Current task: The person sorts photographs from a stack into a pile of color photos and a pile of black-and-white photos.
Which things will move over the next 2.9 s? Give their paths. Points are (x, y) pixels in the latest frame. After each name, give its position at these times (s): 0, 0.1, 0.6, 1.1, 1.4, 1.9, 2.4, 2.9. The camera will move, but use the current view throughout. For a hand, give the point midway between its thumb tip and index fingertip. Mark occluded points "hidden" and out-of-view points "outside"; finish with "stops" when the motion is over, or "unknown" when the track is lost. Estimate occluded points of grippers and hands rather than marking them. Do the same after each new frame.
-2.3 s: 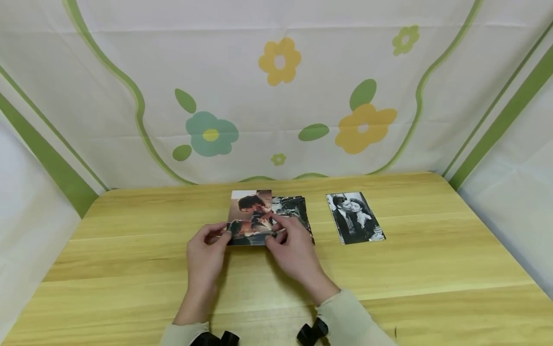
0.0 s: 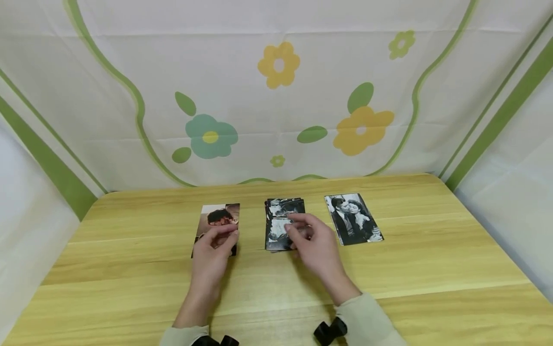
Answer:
left hand: (236, 231) (244, 232) (263, 239) (267, 239) (268, 238) (269, 238) (270, 236) (268, 231)
right hand: (286, 224) (297, 223) (312, 225) (304, 232) (302, 232) (302, 231) (305, 230) (306, 221)

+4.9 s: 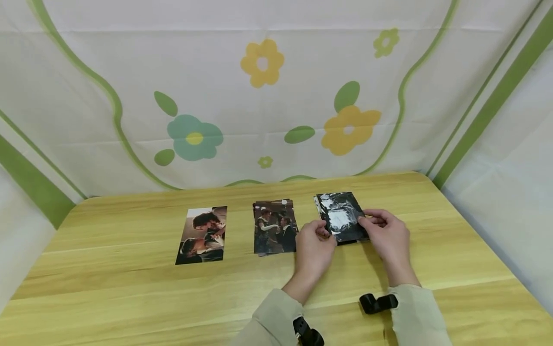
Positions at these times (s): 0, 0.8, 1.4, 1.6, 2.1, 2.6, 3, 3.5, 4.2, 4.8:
left hand: (332, 232) (332, 237) (327, 230) (308, 228) (249, 233) (223, 237) (243, 243) (250, 246) (256, 246) (259, 247)
right hand: (363, 215) (362, 218) (350, 213) (341, 211) (316, 213) (309, 217) (305, 221) (298, 231) (298, 232) (294, 236)

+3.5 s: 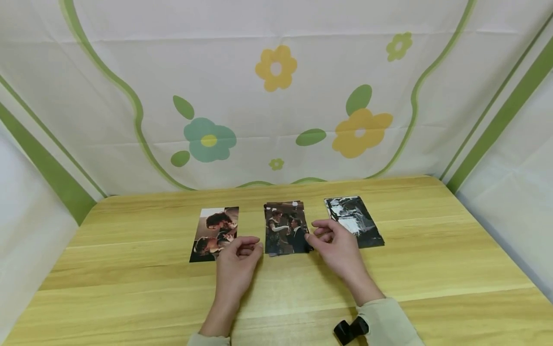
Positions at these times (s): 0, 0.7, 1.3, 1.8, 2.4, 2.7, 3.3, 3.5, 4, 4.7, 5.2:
dark brown color photo of two people: (286, 227) (286, 227) (287, 227) (287, 227) (287, 226) (286, 225) (285, 216) (286, 213) (280, 215) (209, 222) (213, 231)
left hand: (261, 245) (267, 246) (270, 247) (270, 246) (270, 246) (269, 244) (265, 234) (266, 232) (257, 233) (180, 240) (186, 249)
right hand: (309, 232) (309, 234) (305, 237) (303, 238) (303, 235) (303, 234) (305, 225) (306, 223) (298, 225) (228, 234) (230, 241)

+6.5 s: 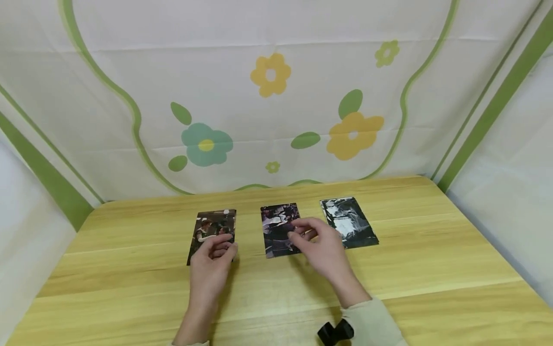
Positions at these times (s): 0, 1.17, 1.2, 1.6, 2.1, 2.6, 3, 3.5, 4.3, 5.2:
left hand: (232, 242) (267, 251) (267, 251) (269, 251) (269, 250) (269, 248) (270, 248) (268, 249) (266, 244) (261, 237)
right hand: (289, 231) (299, 239) (298, 239) (297, 240) (298, 239) (298, 239) (297, 239) (298, 238) (300, 232) (299, 227)

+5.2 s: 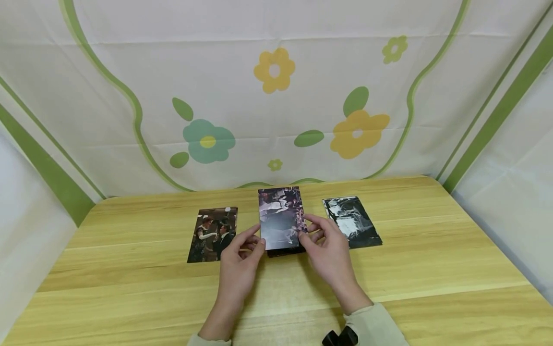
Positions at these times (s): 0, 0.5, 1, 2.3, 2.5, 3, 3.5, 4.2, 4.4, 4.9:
purple color photo with blossoms: (283, 217) (274, 220) (239, 222) (214, 234) stops
color photo of two seated people in suits: (285, 252) (285, 252) (285, 252) (285, 252) (285, 252) (285, 252) (285, 252) (285, 252) (287, 226) (286, 225)
left hand: (262, 235) (251, 236) (215, 237) (185, 248) (186, 243) (229, 237) (255, 244) (268, 250) stops
right hand: (301, 226) (294, 231) (257, 234) (227, 248) (232, 250) (286, 238) (310, 237) (312, 237) (309, 237) (303, 239)

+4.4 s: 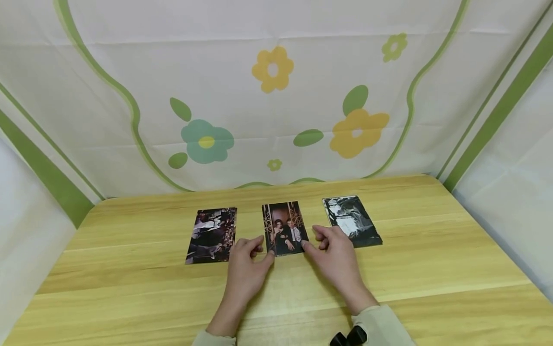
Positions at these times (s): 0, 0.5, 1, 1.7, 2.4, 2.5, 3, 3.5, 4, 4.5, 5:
color photo of two seated people in suits: (285, 228) (285, 227) (284, 227) (283, 228) (284, 227) (283, 227) (284, 227) (280, 223) (280, 216) (255, 221) (205, 225)
left hand: (269, 248) (269, 247) (271, 245) (270, 244) (271, 244) (270, 243) (270, 240) (261, 233) (258, 228) (233, 232) (184, 236)
right hand: (309, 237) (303, 239) (301, 241) (300, 240) (300, 242) (300, 242) (301, 240) (300, 233) (300, 226) (276, 233) (226, 236)

